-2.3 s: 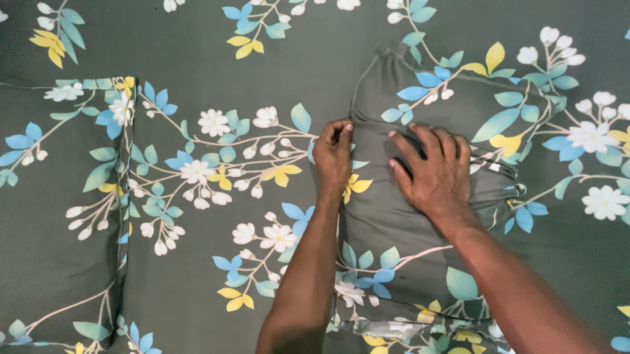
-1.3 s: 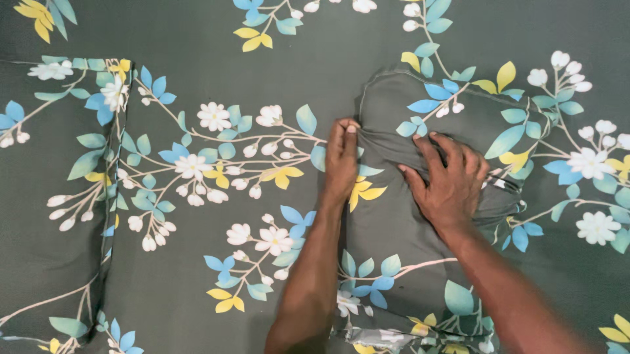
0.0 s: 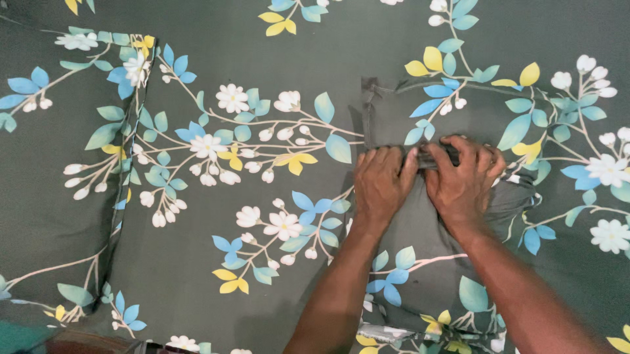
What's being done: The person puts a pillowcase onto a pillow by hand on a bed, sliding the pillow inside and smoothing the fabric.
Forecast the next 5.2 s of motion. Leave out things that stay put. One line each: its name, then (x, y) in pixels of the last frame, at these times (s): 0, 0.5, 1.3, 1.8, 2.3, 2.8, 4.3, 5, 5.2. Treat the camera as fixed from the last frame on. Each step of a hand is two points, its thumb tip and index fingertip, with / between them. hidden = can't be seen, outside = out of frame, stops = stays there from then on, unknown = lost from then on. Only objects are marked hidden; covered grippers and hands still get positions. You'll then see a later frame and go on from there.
pillow in grey floral pillowcase: (445, 206) (448, 207) (448, 207) (449, 207) (444, 204) (446, 203) (453, 208) (474, 202) (478, 200)
left hand: (415, 153)/(401, 163) (410, 171)/(411, 160) (399, 181)/(401, 171) (398, 192)/(393, 187) (366, 199)/(359, 184) (371, 189)/(369, 178) (386, 211)/(381, 203) (479, 193)/(470, 195) (485, 189)/(468, 196)
right hand: (428, 163)/(430, 150) (429, 169)/(427, 155) (421, 162)/(434, 147) (412, 190)/(420, 175) (412, 189)/(417, 175) (406, 194)/(426, 150) (427, 174)/(424, 147) (503, 191)/(501, 185) (525, 195)/(531, 185)

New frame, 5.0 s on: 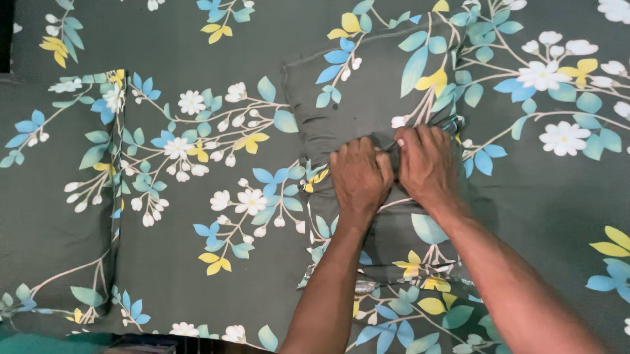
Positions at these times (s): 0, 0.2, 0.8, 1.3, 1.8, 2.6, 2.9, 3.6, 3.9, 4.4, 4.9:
pillow in grey floral pillowcase: (379, 159) (379, 156) (379, 163) (384, 169) (383, 172) (374, 165) (374, 162) (362, 170) (353, 177) (328, 186) (322, 186)
left hand: (380, 150)/(373, 154) (380, 144)/(371, 155) (442, 58)/(418, 37) (441, 65)/(424, 49) (443, 63)/(424, 51) (457, 70)/(438, 20) (405, 185)/(396, 168) (394, 198)/(384, 200) (344, 220)/(329, 217) (269, 219)/(272, 215) (274, 227)/(277, 224)
right hand: (402, 143)/(399, 138) (420, 142)/(422, 131) (443, 145)/(447, 133) (452, 134)/(449, 129) (454, 153)/(458, 151) (437, 172)/(443, 164) (431, 175)/(442, 175) (400, 196)/(401, 192) (385, 219)/(398, 199) (290, 229)/(285, 218) (290, 233)/(286, 222)

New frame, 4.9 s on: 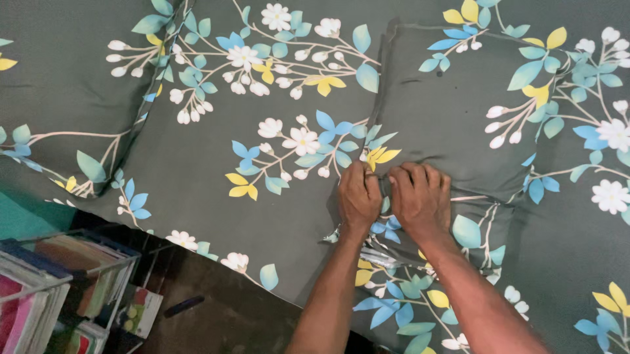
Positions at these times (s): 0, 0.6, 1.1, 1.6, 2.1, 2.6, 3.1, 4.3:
pillow in grey floral pillowcase: (445, 149) (450, 143) (451, 147) (458, 152) (467, 160) (472, 153) (484, 158) (478, 143)
left hand: (368, 172)/(368, 171) (378, 192)/(380, 181) (379, 191)/(383, 180) (400, 178)/(387, 183) (396, 188)/(389, 186) (483, 247)/(495, 226) (559, 199)/(542, 189) (552, 147)/(544, 114)
right hand: (391, 182)/(393, 170) (393, 192)/(388, 177) (406, 200)/(409, 185) (403, 202)/(405, 194) (525, 227)/(537, 215) (536, 225)/(532, 218) (534, 231)/(528, 224) (450, 241)/(502, 224)

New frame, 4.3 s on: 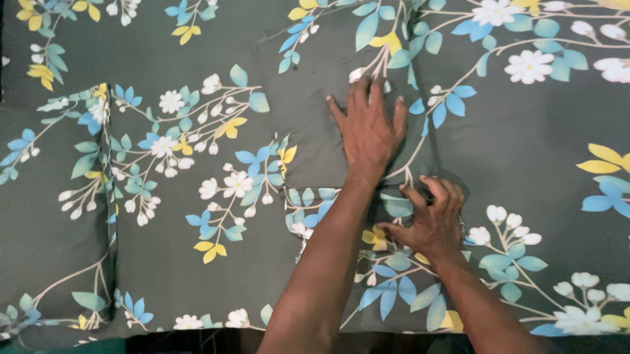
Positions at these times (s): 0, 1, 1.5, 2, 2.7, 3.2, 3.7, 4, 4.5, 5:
pillow in grey floral pillowcase: (345, 133) (339, 135) (337, 135) (347, 139) (331, 151) (328, 143) (342, 132) (326, 145) (350, 146) (353, 145)
left hand: (401, 104)/(380, 82) (321, 209)/(320, 197) (309, 199)/(303, 190) (300, 146)/(294, 158) (283, 237)/(281, 233) (297, 243)/(301, 246) (292, 240)/(302, 242) (293, 159)/(281, 141) (283, 65)/(265, 59) (265, 63)/(265, 82)
right hand: (377, 225)/(405, 187) (399, 205)/(403, 198) (379, 162)/(392, 158) (380, 137)/(396, 134) (285, 219)/(276, 200) (276, 204)/(283, 194) (271, 189)/(281, 178) (324, 127)/(324, 95) (371, 61)/(384, 29) (398, 29)/(401, 46)

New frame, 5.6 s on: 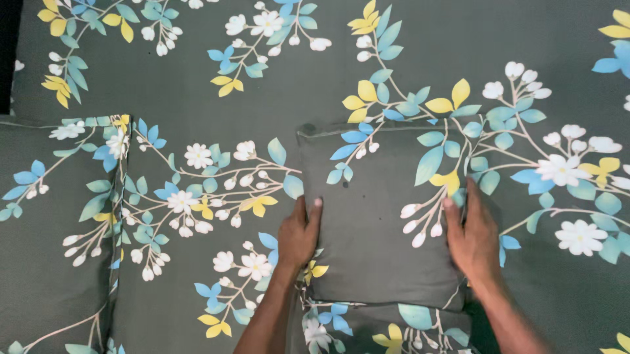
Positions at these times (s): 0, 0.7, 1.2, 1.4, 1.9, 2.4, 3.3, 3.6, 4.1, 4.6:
pillow in grey floral pillowcase: (382, 236) (464, 222) (374, 193) (374, 195) (370, 185) (377, 190) stops
left hand: (317, 200)/(306, 196) outside/(535, 257) (438, 235)/(440, 204) (422, 240)/(418, 212) (432, 200)/(425, 168) (444, 130)/(444, 124) (462, 157)/(456, 151) (456, 166)/(460, 156) (363, 152)/(368, 142) (372, 164)/(368, 154)
right hand: (446, 202)/(473, 180) (467, 256)/(440, 236) (456, 236)/(447, 239) (461, 243)/(472, 222) (454, 187)/(446, 188) (468, 205)/(466, 220) (471, 203)/(466, 217) (468, 200)/(466, 214) (467, 200)/(464, 207) (469, 199)/(468, 207)

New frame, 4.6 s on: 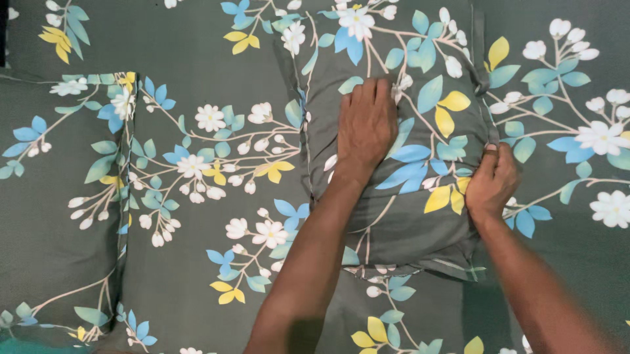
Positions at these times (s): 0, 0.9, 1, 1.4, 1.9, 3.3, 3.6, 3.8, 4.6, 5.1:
pillow in grey floral pillowcase: (392, 136) (383, 140) (382, 142) (381, 136) (386, 140) (398, 145) (403, 148) (406, 145) (398, 158) (403, 162)
left hand: (392, 102)/(388, 90) (319, 134)/(318, 127) (319, 136)/(316, 127) (319, 135)/(317, 125) (332, 125)/(324, 130) (377, 180)/(374, 180) (377, 212)/(362, 199) (352, 240)/(331, 228) (341, 261)/(342, 253) (357, 264)/(340, 244)
right hand: (491, 146)/(489, 155) (319, 101)/(307, 79) (321, 94)/(310, 74) (316, 100)/(305, 85) (318, 109)/(304, 93) (435, 176)/(436, 176) (423, 190)/(440, 173) (413, 210)/(433, 180) (356, 242)/(339, 216) (360, 244)/(350, 237)

